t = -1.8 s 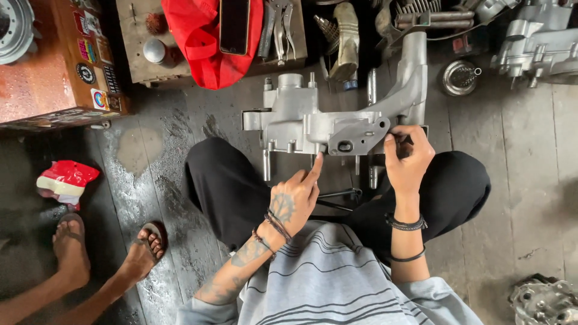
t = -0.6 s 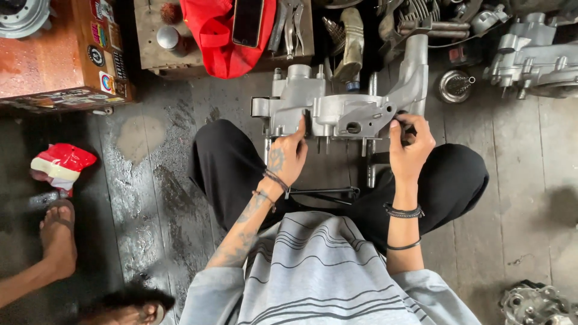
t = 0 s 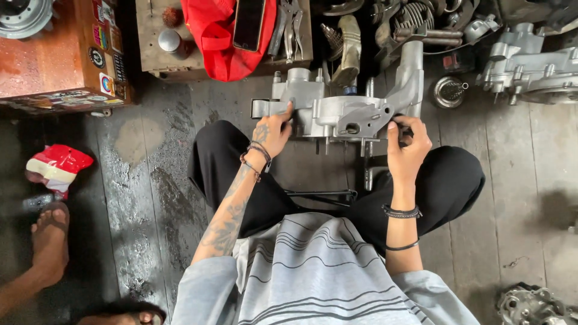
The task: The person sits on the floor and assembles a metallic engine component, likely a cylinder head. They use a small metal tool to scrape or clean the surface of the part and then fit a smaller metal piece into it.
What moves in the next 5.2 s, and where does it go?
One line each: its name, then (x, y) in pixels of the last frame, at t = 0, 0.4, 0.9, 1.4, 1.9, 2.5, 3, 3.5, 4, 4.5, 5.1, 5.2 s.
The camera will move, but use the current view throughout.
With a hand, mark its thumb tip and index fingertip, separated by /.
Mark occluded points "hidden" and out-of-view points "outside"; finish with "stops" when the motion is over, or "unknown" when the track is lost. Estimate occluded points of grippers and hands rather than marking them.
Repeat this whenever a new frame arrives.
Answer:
dark flat metal scraper tool: hidden hidden hidden hidden hidden hidden (398, 126) (366, 147) (387, 148) (388, 141) (389, 150) (391, 148)
left hand: (288, 127)/(293, 113) (284, 149)/(287, 133) (282, 149)/(286, 134) (285, 142)/(292, 126) (282, 133)/(288, 114) (288, 131)/(297, 114) (289, 124)/(299, 101) (363, 152)/(356, 117) (359, 120)/(358, 89) stops
right hand: (393, 123)/(395, 121) (395, 123)/(396, 122) (394, 123)/(396, 122) (395, 122)/(396, 122) (395, 123)/(396, 122) (395, 121)/(397, 120) (393, 129)/(404, 120) (355, 164)/(377, 136) (389, 159)/(389, 137) (387, 148)/(386, 126) (389, 159)/(389, 135) (392, 157)/(392, 133)

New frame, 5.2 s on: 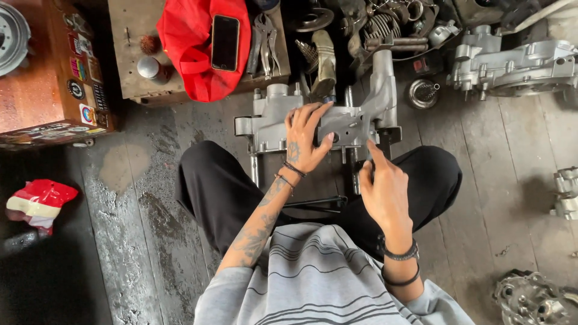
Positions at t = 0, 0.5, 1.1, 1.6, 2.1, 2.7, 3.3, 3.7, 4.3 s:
dark flat metal scraper tool: (368, 155) (359, 169) (349, 182) (353, 172) (352, 174) (350, 178) (359, 169) (368, 160) (378, 158)
right hand: (370, 164)/(368, 141) (366, 168)/(367, 148) (356, 177)/(360, 156) (357, 170)/(363, 149) (358, 169)/(362, 148) (354, 173)/(360, 152) (363, 166)/(367, 147) (362, 167)/(367, 146) (378, 159)/(379, 138)

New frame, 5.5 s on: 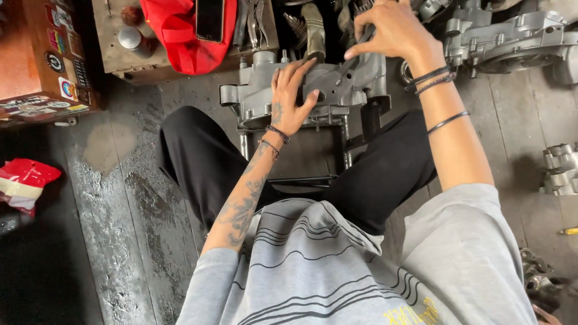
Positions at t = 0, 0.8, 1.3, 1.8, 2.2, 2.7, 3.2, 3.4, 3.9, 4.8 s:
dark flat metal scraper tool: (356, 52) (356, 41) (382, 42) (405, 43) (422, 43) (451, 41) (485, 34) (449, 19) (342, 59) (370, 38)
left hand: (318, 88)/(315, 60) (319, 87)/(315, 59) (318, 88)/(313, 61) (318, 89)/(315, 63) (317, 85)/(314, 62) (320, 83)/(317, 61) (318, 84)/(315, 58) (317, 85)/(315, 59) (330, 95)/(312, 56) (318, 97)/(302, 54)
right hand: (348, 53)/(364, 38) (339, 45)/(360, 34) unknown

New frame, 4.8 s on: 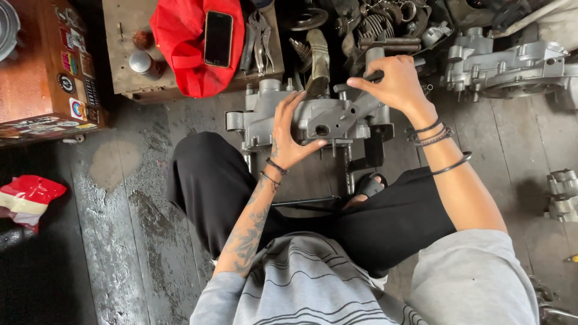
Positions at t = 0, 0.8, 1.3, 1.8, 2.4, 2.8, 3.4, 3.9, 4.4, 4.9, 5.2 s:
dark flat metal scraper tool: (370, 79) (291, 111) (286, 113) (289, 115) (332, 111) (349, 104) (331, 178) (345, 171) (336, 155) stops
left hand: (319, 138)/(304, 95) (289, 133)/(276, 115) (296, 139)/(278, 116) (284, 143)/(281, 117) (264, 139)/(269, 118) (264, 136)/(278, 122) (276, 137)/(276, 124) (274, 137)/(275, 124) stops
right hand: (347, 82)/(368, 87) (284, 113)/(300, 95) (281, 117)/(294, 97) (290, 116)/(302, 98) (296, 125)/(296, 128) (305, 119)/(307, 129) (337, 185)/(337, 171) (343, 161)/(338, 153) (333, 154)/(336, 153) (332, 153)/(334, 152) (338, 154)/(339, 155)

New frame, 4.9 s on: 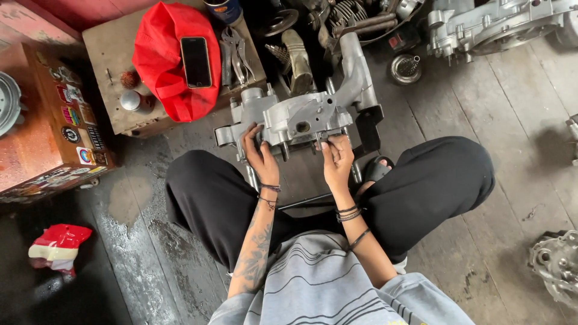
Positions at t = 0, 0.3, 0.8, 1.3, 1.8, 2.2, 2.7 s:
dark flat metal scraper tool: (329, 143) (329, 144) (333, 143) (333, 143) (335, 155) (334, 156) (336, 148)
right hand: (325, 143)/(327, 142) (332, 143)/(333, 143) (333, 141)/(335, 142) (334, 140)/(334, 142) (339, 143)/(341, 144) (345, 146)/(342, 144) (331, 144)/(334, 143)

